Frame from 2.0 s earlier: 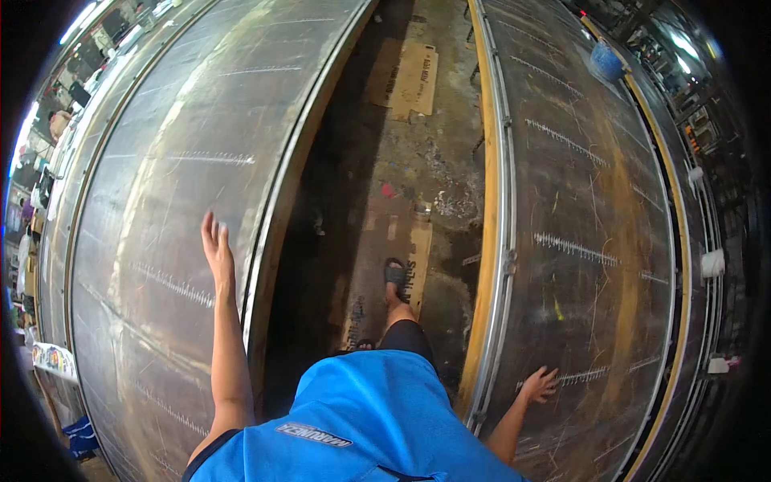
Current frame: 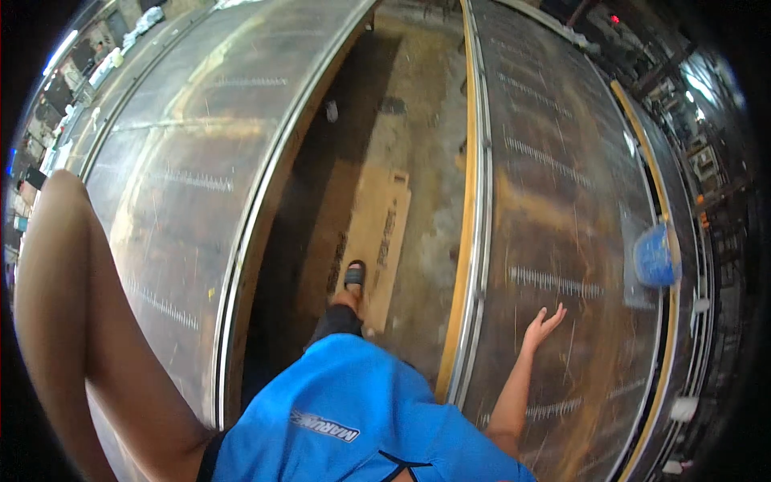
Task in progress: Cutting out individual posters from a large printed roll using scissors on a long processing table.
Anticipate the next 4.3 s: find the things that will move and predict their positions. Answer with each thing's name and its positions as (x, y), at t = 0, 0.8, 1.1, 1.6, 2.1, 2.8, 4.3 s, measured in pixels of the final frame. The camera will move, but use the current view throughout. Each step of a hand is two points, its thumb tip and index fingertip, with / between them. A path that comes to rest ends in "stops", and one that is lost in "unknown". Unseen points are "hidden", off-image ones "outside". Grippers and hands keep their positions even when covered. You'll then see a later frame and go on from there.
right hand: (545, 311)/(562, 305) (530, 213)/(541, 212) (537, 161)/(553, 165) (441, 19)/(439, 17) (425, 2)/(422, 3) outside outside

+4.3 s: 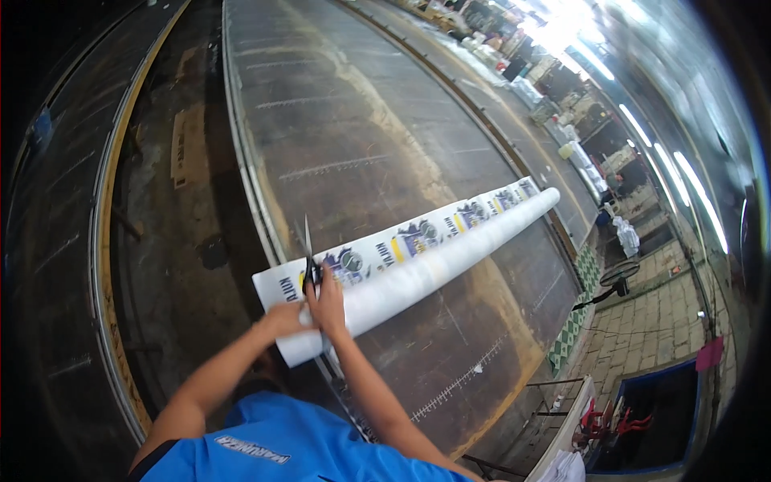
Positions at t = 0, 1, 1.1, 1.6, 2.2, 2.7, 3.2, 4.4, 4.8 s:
large printed poster roll: (428, 263) (353, 171) (353, 168) (332, 129) (312, 91) (296, 66) (304, 74) (288, 42) (281, 34)
black-handled scissors: (311, 263) (295, 160) (309, 174) (284, 85) (269, 77) (274, 66) (284, 58) (260, 28) (253, 22)
left hand: (317, 331)/(300, 313) (262, 213)/(259, 185) (262, 210)/(263, 180) (248, 127)/(244, 136) (244, 95)/(242, 84) (227, 74)/(232, 58) (214, 58)/(214, 57) (215, 23)/(218, 25) (220, 12)/(223, 14)
right hand: (310, 284)/(323, 263) (285, 170)/(295, 153) (291, 180)/(308, 168) (278, 92)/(285, 83) (262, 77)/(269, 70) (264, 67)/(273, 60) (277, 50)/(282, 58) (257, 21)/(258, 29) (250, 16)/(252, 24)

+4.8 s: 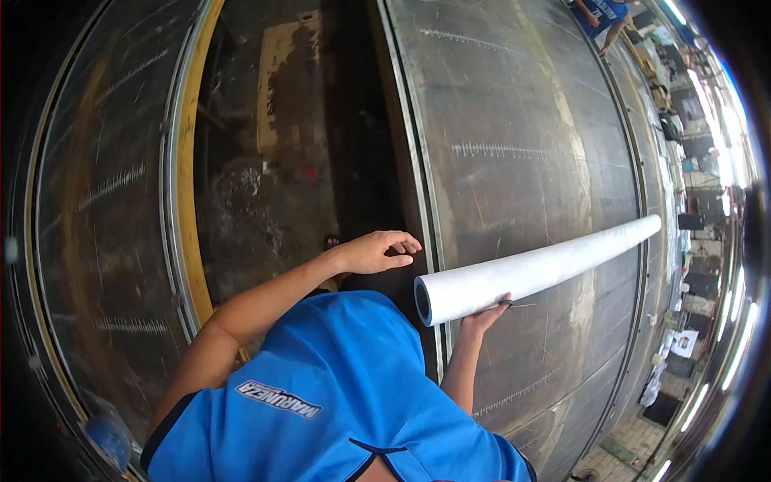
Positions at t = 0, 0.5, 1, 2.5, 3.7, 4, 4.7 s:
large printed poster roll: (536, 269) (524, 137) (499, 41) outside outside outside outside
black-handled scissors: (508, 302) (497, 188) (475, 89) outside outside outside outside
left hand: (412, 261)/(420, 249) (410, 170)/(429, 147) (380, 56)/(399, 46) outside outside outside outside
right hand: (513, 297)/(501, 285) (497, 176)/(484, 175) (470, 77)/(464, 87) outside outside outside outside

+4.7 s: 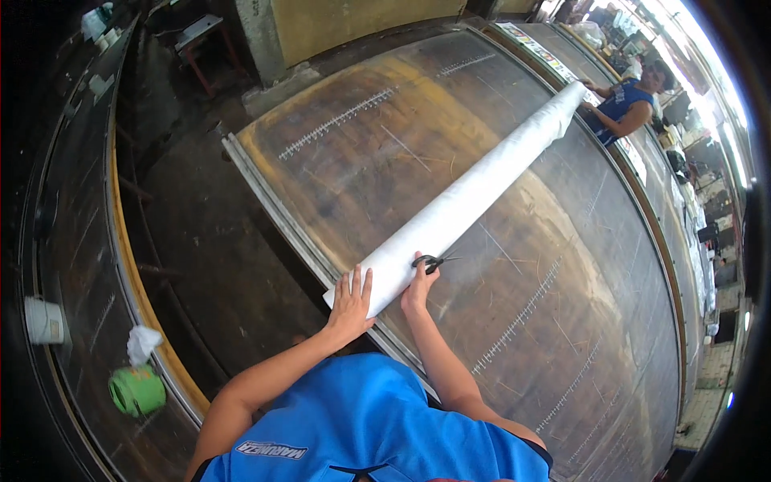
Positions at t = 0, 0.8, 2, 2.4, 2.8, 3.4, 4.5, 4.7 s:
large printed poster roll: (470, 196) (393, 111) (340, 80) (349, 91) (384, 130) (407, 159) (559, 351) (577, 374)
black-handled scissors: (432, 263) (371, 175) (288, 170) (280, 221) (258, 354) (292, 422) outside outside
left hand: (374, 320)/(369, 272) (310, 212)/(314, 165) (256, 146)/(268, 130) (279, 160)/(299, 156) (347, 184)/(353, 174) (413, 237)/(410, 215) (538, 406)/(536, 373) (552, 421)/(553, 388)
right hand: (420, 255)/(432, 259) (356, 165)/(376, 180) (275, 165)/(292, 169) (268, 210)/(285, 223) (254, 335)/(266, 353) (284, 411)/(295, 425) outside outside

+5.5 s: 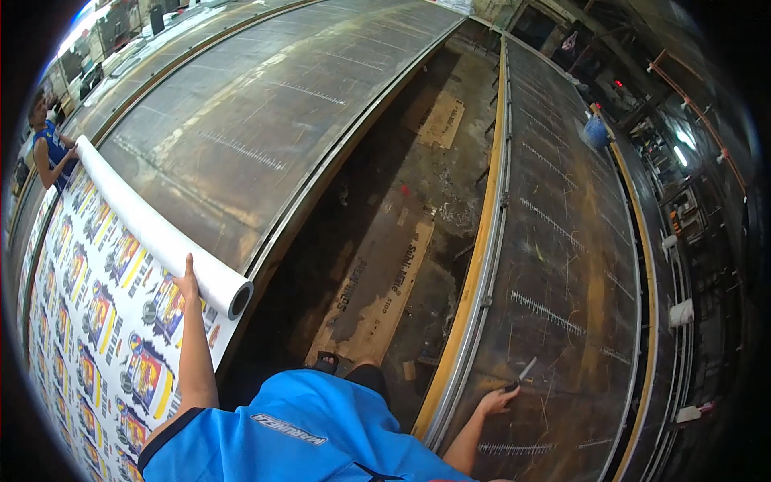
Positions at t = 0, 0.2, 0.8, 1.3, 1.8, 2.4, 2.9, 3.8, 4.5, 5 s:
large printed poster roll: (133, 271) (154, 237) (211, 156) (274, 97) (327, 53) (358, 33) (383, 21) (413, 16) (429, 12) (440, 9)
black-handled scissors: (517, 382) (516, 384) (543, 242) (531, 161) (536, 160) (516, 90) (527, 97) (512, 59) (503, 43) (486, 26)
left hand: (191, 255)/(174, 271) (204, 215)/(188, 231) (269, 134)/(238, 152) (329, 86)/(309, 100) (358, 64)/(336, 66) (385, 46)/(369, 52) (399, 31)/(384, 37) (422, 20)/(412, 20) (439, 16)/(430, 16) (451, 15)/(444, 16)
right hand: (506, 392)/(522, 388) (503, 395)/(520, 392) (542, 243)/(552, 240) (528, 166)/(534, 160) (531, 159)/(540, 161) (516, 94)/(521, 90) (522, 99)/(529, 97) (511, 59)/(514, 59) (501, 42)/(503, 45) (487, 27)/(487, 26)

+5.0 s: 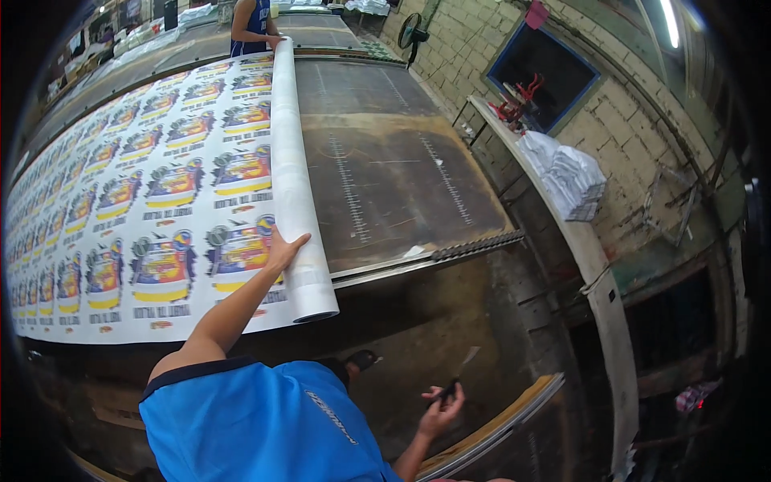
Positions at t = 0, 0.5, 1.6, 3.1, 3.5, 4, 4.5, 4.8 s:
large printed poster roll: (211, 199) (299, 190) (276, 208) (129, 213) (80, 234) (54, 242) (37, 243) hidden
black-handled scissors: (454, 382) (511, 342) (455, 282) (221, 210) (141, 240) (150, 252) (92, 248) (43, 275)
left hand: (309, 237)/(283, 225) (400, 230)/(362, 216) (330, 305)/(321, 315) (179, 333)/(188, 336) (142, 334)/(149, 333) (68, 332)/(73, 332) (62, 338)/(67, 340) (40, 331)/(45, 332)
right hand: (439, 393)/(458, 385) (504, 351)/(512, 343) (461, 266)/(443, 278) (215, 216)/(218, 207) (145, 249)/(148, 238) (150, 258)/(150, 245) (91, 257)/(92, 246) (46, 283)/(44, 273)

